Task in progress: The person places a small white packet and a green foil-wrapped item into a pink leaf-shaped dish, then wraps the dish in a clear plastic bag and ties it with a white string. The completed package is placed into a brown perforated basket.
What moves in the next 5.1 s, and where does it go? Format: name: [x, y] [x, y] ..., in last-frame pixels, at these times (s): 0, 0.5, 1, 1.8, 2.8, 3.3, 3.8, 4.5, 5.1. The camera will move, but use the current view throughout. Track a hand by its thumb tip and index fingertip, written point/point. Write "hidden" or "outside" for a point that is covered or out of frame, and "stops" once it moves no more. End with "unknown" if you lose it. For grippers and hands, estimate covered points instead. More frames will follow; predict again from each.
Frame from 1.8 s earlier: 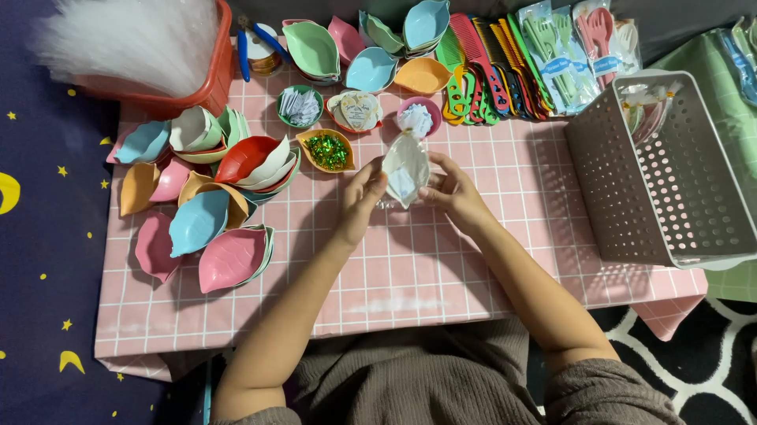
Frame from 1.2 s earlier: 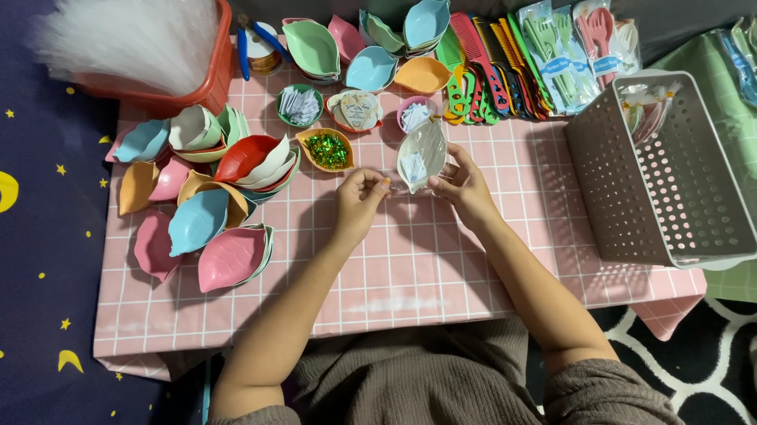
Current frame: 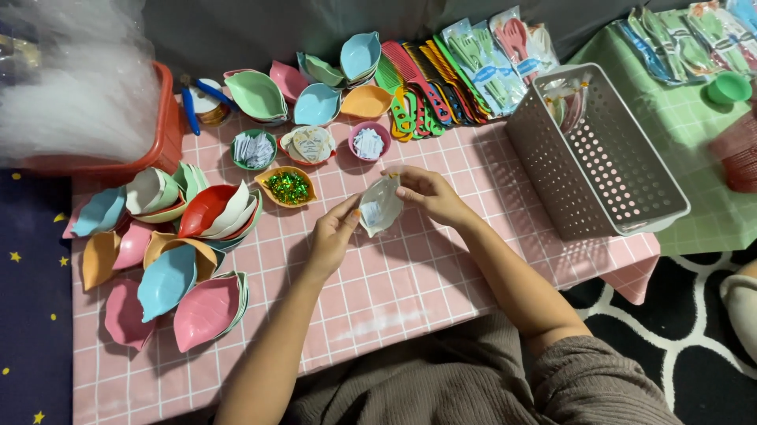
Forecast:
white leaf dish wrapped in clear plastic: [380, 205] [416, 196] [629, 102] [589, 139] stops
left hand: [356, 209]/[357, 190] [369, 217]/[372, 194] [373, 218]/[377, 202] [372, 218]/[381, 206] [370, 219]/[370, 205] [360, 214]/[362, 204] [107, 164]/[98, 153] [34, 138]/[41, 144] outside
right hand: [392, 189]/[382, 172] [424, 166]/[424, 161] [675, 58]/[687, 63] [618, 126]/[617, 121] [459, 153]/[459, 132] [394, 200]/[396, 162] [394, 201]/[393, 170] stops

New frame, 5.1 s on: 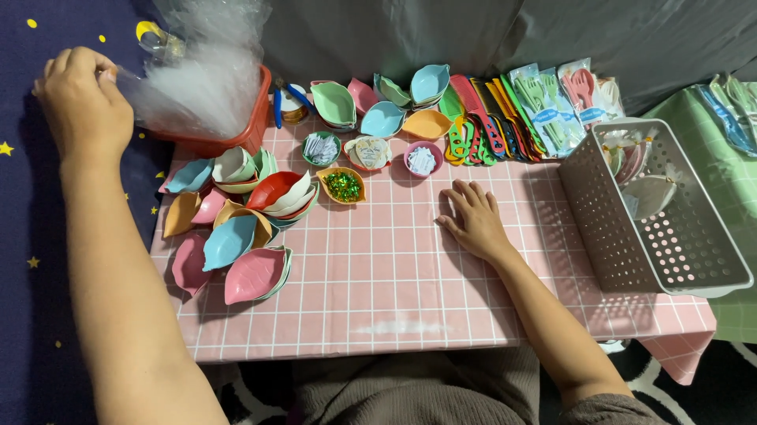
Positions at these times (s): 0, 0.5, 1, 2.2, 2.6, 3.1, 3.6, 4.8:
clear plastic bag: [140, 85] [241, 92] [424, 231] [441, 265] [431, 264] stops
pink leaf-shaped dish: [209, 207] [209, 207] [209, 207] [209, 207] [209, 207] [209, 207] [209, 207] [386, 180]
left hand: [104, 79]/[109, 73] [164, 69]/[171, 57] [416, 219]/[415, 198] [419, 218]/[416, 225] [416, 213]/[414, 224] [397, 217]/[397, 207] [218, 205]/[212, 194] [384, 213]/[387, 209]
right hand: [440, 218]/[444, 191] [440, 217]/[444, 189] [450, 217]/[446, 195] [446, 220]/[449, 226] [448, 219]/[451, 224] [447, 220]/[448, 221] [444, 221]/[444, 221] [441, 225]/[438, 224]

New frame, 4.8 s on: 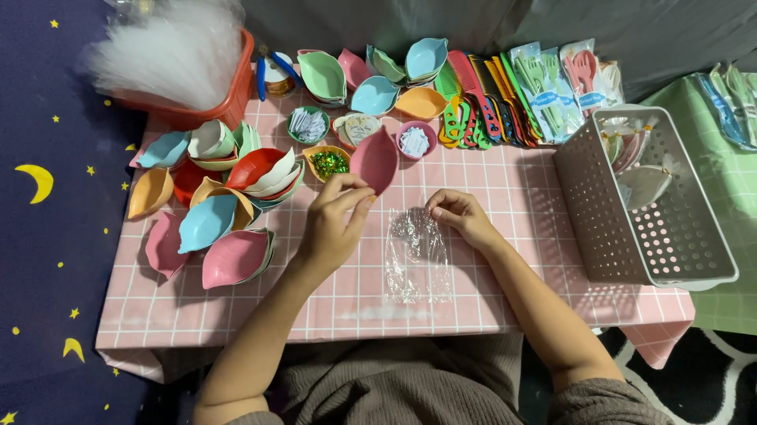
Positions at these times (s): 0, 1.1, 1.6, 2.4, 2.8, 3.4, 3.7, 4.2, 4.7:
clear plastic bag: [418, 254] [418, 261] [412, 264] [411, 252] [417, 250] [401, 246] stops
pink leaf-shaped dish: [374, 162] [426, 205] [440, 203] [443, 196] [428, 183] [429, 182] stops
left hand: [371, 197]/[374, 193] [390, 197]/[400, 190] [412, 223]/[415, 204] [402, 217]/[404, 208] [401, 211]/[397, 208] [402, 208]/[397, 204] [406, 215]/[403, 207] [404, 214]/[401, 201] [398, 212]/[401, 212]
right hand: [430, 210]/[427, 209] [436, 191]/[429, 201] [452, 186]/[444, 196] [459, 181]/[452, 191] [443, 165]/[435, 181] [449, 166]/[442, 178] stops

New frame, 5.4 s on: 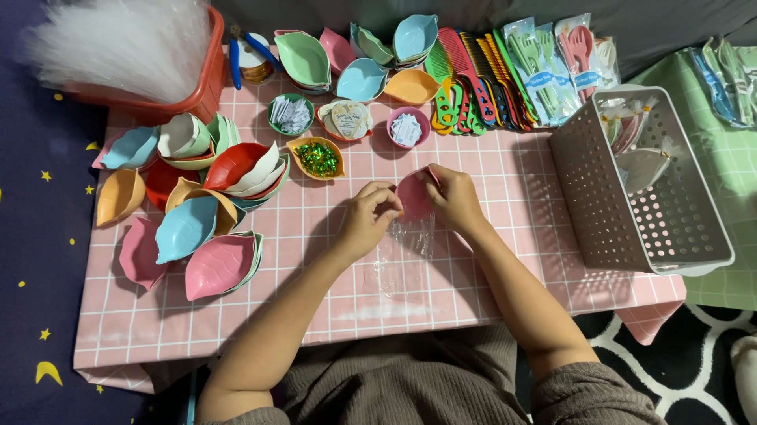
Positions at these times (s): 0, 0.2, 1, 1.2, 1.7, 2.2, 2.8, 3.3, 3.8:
pink leaf-shaped dish: [415, 195] [414, 196] [401, 191] stops
small white packet: hidden hidden hidden hidden hidden [417, 118] [428, 158] [400, 187] [397, 188]
left hand: [398, 212]/[399, 209] [399, 210]/[398, 206] [393, 202]/[380, 176] stops
right hand: [425, 180]/[427, 187] [423, 181]/[423, 191] [434, 154]/[433, 155] [424, 137]/[426, 127] [414, 130]/[417, 124] [419, 125]/[423, 103] [427, 158]/[416, 134] [411, 180]/[400, 177] [402, 176]/[400, 174]

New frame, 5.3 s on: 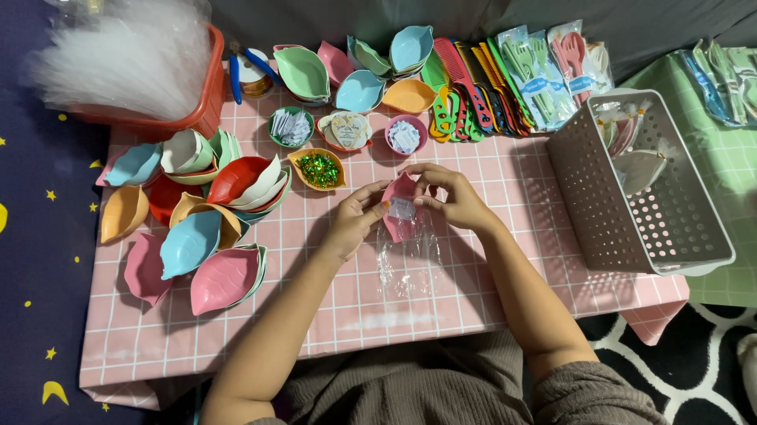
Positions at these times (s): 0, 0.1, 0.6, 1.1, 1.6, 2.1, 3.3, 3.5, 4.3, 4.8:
clear plastic bag: [408, 251] [408, 249] [398, 248] [403, 242] [386, 239] [380, 234] [390, 230] [399, 227] [401, 217] [403, 217]
pink leaf-shaped dish: [400, 207] [400, 209] [396, 223] [400, 218] [386, 230] [380, 237] [392, 232] [401, 228] [404, 218] [404, 220]
small white packet: [402, 209] [402, 210] [397, 224] [402, 218] [385, 233] [379, 239] [390, 233] [397, 230] [403, 223] [404, 224]
left hand: [392, 201]/[390, 178] [393, 201]/[393, 181] [389, 200]/[389, 183] [388, 199]/[391, 189] [380, 193]/[376, 190] [373, 191]/[368, 192] [364, 182]/[362, 186] [363, 180]/[360, 183] [318, 174]/[319, 170] [325, 163]/[320, 160]
right hand: [410, 202]/[416, 201] [410, 202]/[415, 201] [398, 207]/[405, 206] [402, 193]/[407, 193] [395, 194]/[398, 194] [391, 201]/[396, 194] [395, 193]/[396, 192] [400, 191]/[399, 185] [409, 179]/[407, 173] [410, 180]/[406, 175]

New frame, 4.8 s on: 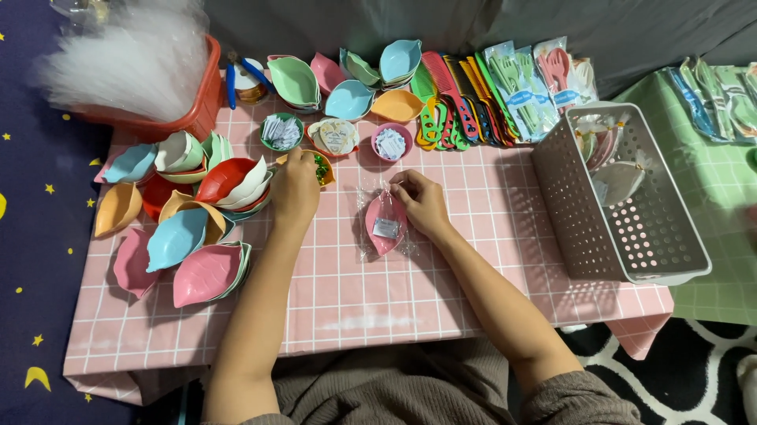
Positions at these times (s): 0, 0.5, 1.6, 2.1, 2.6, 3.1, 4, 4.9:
shiny foil twist tie: hidden hidden hidden [348, 179] hidden hidden [375, 193] [381, 191]
left hand: [312, 167]/[307, 164] [305, 166]/[307, 162] [309, 163]/[308, 164] [344, 173]/[345, 168] [310, 161]/[316, 155] [311, 162]/[312, 161] [371, 199]/[379, 185] [372, 198]/[375, 192]
right hand: [392, 185]/[389, 180] [392, 185]/[388, 181] [391, 186]/[388, 181] [391, 185]/[390, 181] [391, 186]/[391, 180] [390, 186]/[391, 180] [383, 194]/[378, 195] [384, 192]/[386, 187]

